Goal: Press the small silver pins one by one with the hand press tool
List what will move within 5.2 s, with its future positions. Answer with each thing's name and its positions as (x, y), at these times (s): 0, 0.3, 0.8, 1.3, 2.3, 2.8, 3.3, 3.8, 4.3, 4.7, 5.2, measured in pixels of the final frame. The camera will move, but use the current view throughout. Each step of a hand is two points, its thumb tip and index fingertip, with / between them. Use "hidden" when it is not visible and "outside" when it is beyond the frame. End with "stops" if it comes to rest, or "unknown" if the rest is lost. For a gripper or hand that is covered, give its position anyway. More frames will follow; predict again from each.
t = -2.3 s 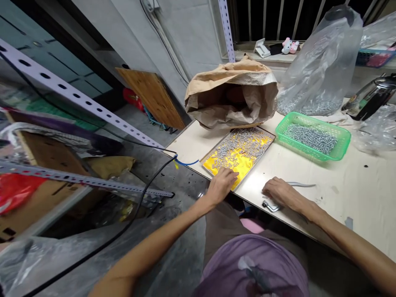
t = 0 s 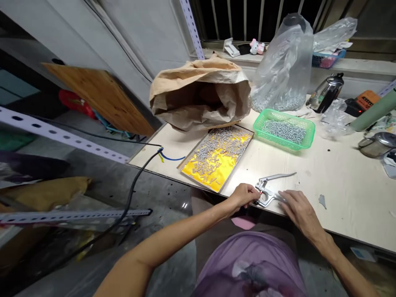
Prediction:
silver hand press pliers: (270, 191) (271, 188) (270, 189) (272, 189) (277, 190) (275, 187) (275, 185) (266, 184) (265, 183) (266, 187) (266, 187)
left hand: (259, 197)/(258, 197) (261, 195)/(257, 197) (258, 197)/(256, 199) (259, 200)/(253, 201) (272, 198)/(273, 188) (279, 196)/(282, 186) (279, 192)/(279, 188) (288, 217)/(287, 198) (287, 219)/(278, 205) (259, 187)/(261, 184) (217, 163)/(218, 165)
right hand: (282, 202)/(275, 193) (280, 197)/(275, 194) (279, 194)/(274, 191) (280, 177)/(275, 171) (277, 194)/(273, 177) (285, 196)/(283, 186) (283, 191)/(284, 188) (283, 170)/(282, 170) (251, 190)/(254, 194) (267, 146)/(262, 143) (279, 167)/(273, 161)

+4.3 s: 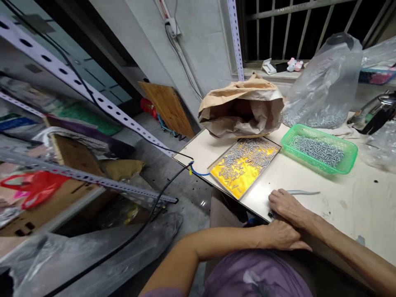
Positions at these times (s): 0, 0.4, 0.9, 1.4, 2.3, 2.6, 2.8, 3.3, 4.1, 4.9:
silver hand press pliers: (288, 202) (289, 207) (289, 207) (288, 206) (284, 209) (284, 209) (284, 210) (295, 214) (297, 212) (288, 206)
small silver pin: hidden hidden hidden (275, 204) (272, 212) (272, 213) (271, 213) hidden hidden hidden
left hand: (309, 252)/(299, 231) (280, 205)/(283, 202) (241, 171)/(241, 173) (274, 203)/(271, 206) (274, 216)/(268, 217) (276, 215)/(267, 218) (271, 209)/(266, 214) (293, 225)/(301, 206) (300, 224)/(302, 212) (306, 246)/(305, 235)
right hand: (271, 206)/(274, 211) (296, 165)/(291, 161) (306, 189)/(300, 181) (299, 219)/(293, 213) (293, 225)/(294, 194) (295, 223)/(295, 198) (295, 221)/(296, 205) (301, 230)/(302, 205) (307, 223)/(305, 213) (266, 209)/(269, 213)

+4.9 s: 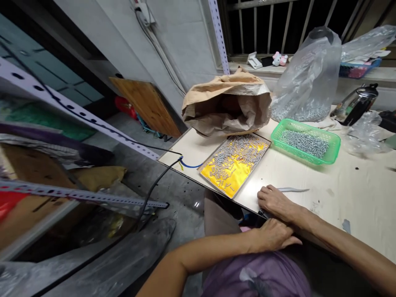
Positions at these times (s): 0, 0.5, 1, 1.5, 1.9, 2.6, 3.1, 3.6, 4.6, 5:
silver hand press pliers: (280, 199) (276, 204) (277, 202) (277, 204) (276, 204) (274, 204) (275, 204) (286, 207) (273, 201) (275, 200)
left hand: (298, 235)/(296, 224) (241, 174)/(241, 177) (230, 168)/(232, 172) (267, 204)/(263, 206) (263, 207)/(261, 210) (262, 208)/(258, 210) (263, 206)/(257, 209) (283, 216)/(291, 197) (294, 240)/(296, 223) (254, 211)/(257, 207)
right hand: (258, 204)/(262, 208) (314, 142)/(315, 132) (290, 206)/(282, 204) (288, 214)/(281, 210) (288, 215)/(281, 212) (280, 216)/(284, 187) (283, 210)/(282, 193) (289, 215)/(293, 198) (295, 188)/(293, 187) (260, 203)/(261, 205)

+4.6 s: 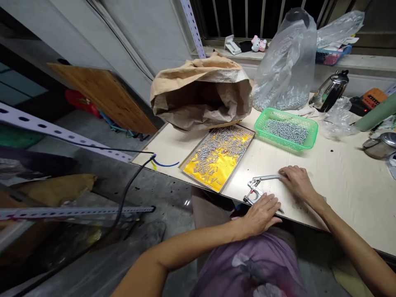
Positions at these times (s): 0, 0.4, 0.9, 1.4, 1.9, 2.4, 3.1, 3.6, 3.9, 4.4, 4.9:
silver hand press pliers: (260, 189) (262, 188) (261, 192) (263, 190) (263, 191) (263, 191) (262, 191) (268, 192) (273, 194) (261, 187) (261, 187)
left hand: (281, 221)/(282, 206) (242, 201)/(246, 197) (221, 179)/(219, 185) (252, 191)/(248, 195) (252, 195)/(244, 197) (251, 196)/(242, 197) (252, 197)/(243, 197) (265, 202)/(270, 188) (268, 204)/(277, 186) (274, 197)/(274, 198) (270, 201)/(277, 195)
right hand: (280, 174)/(278, 174) (248, 193)/(249, 194) (274, 138)/(270, 137) (275, 194)/(268, 192) (274, 203)/(268, 201) (274, 204)/(268, 201) (270, 201)/(270, 180) (273, 200)/(270, 185) (277, 204)/(279, 185) (279, 197)/(277, 199) (278, 201)/(278, 186)

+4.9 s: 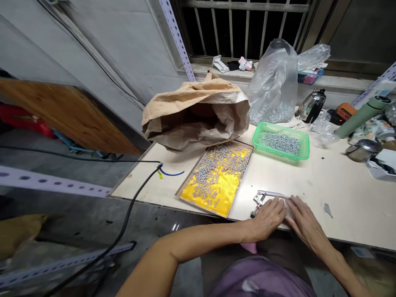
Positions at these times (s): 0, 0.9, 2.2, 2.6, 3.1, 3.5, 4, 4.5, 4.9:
small silver pin: hidden hidden (257, 204) (257, 208) (256, 209) (256, 210) stops
left hand: (279, 216)/(285, 208) (235, 173)/(234, 176) (257, 204)/(255, 205) (258, 209)/(255, 212) (259, 210)/(253, 215) (257, 210)/(253, 216) (258, 213)/(252, 220) (256, 214)/(251, 220) (254, 210)/(249, 220)
right hand: (288, 215)/(285, 199) (295, 215)/(288, 210) (281, 159)/(277, 153) (279, 216)/(274, 215) (277, 208)/(275, 209) (279, 208)/(276, 209) (276, 209)/(275, 208) (272, 211)/(267, 183) (275, 207)/(272, 192)

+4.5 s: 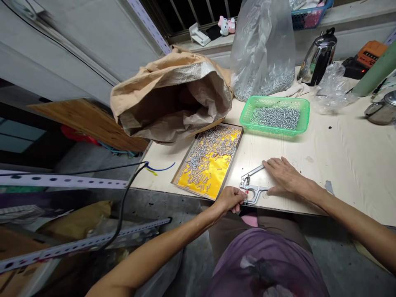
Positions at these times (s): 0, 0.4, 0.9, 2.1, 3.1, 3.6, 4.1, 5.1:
silver hand press pliers: (256, 185) (256, 185) (266, 183) (258, 182) (256, 185) stops
left hand: (248, 195)/(243, 201) (246, 191)/(241, 201) (264, 191)/(267, 173) (285, 208)/(284, 191) (223, 171)/(226, 172) (247, 189)/(243, 193) (246, 193)/(241, 199) (248, 195)/(240, 200)
right hand: (266, 192)/(259, 164) (268, 188)/(265, 173) (274, 191)/(270, 172) (263, 166)/(263, 164) (265, 114)/(264, 108) (267, 194)/(262, 191) (269, 194)/(264, 193) (264, 196)/(261, 169)

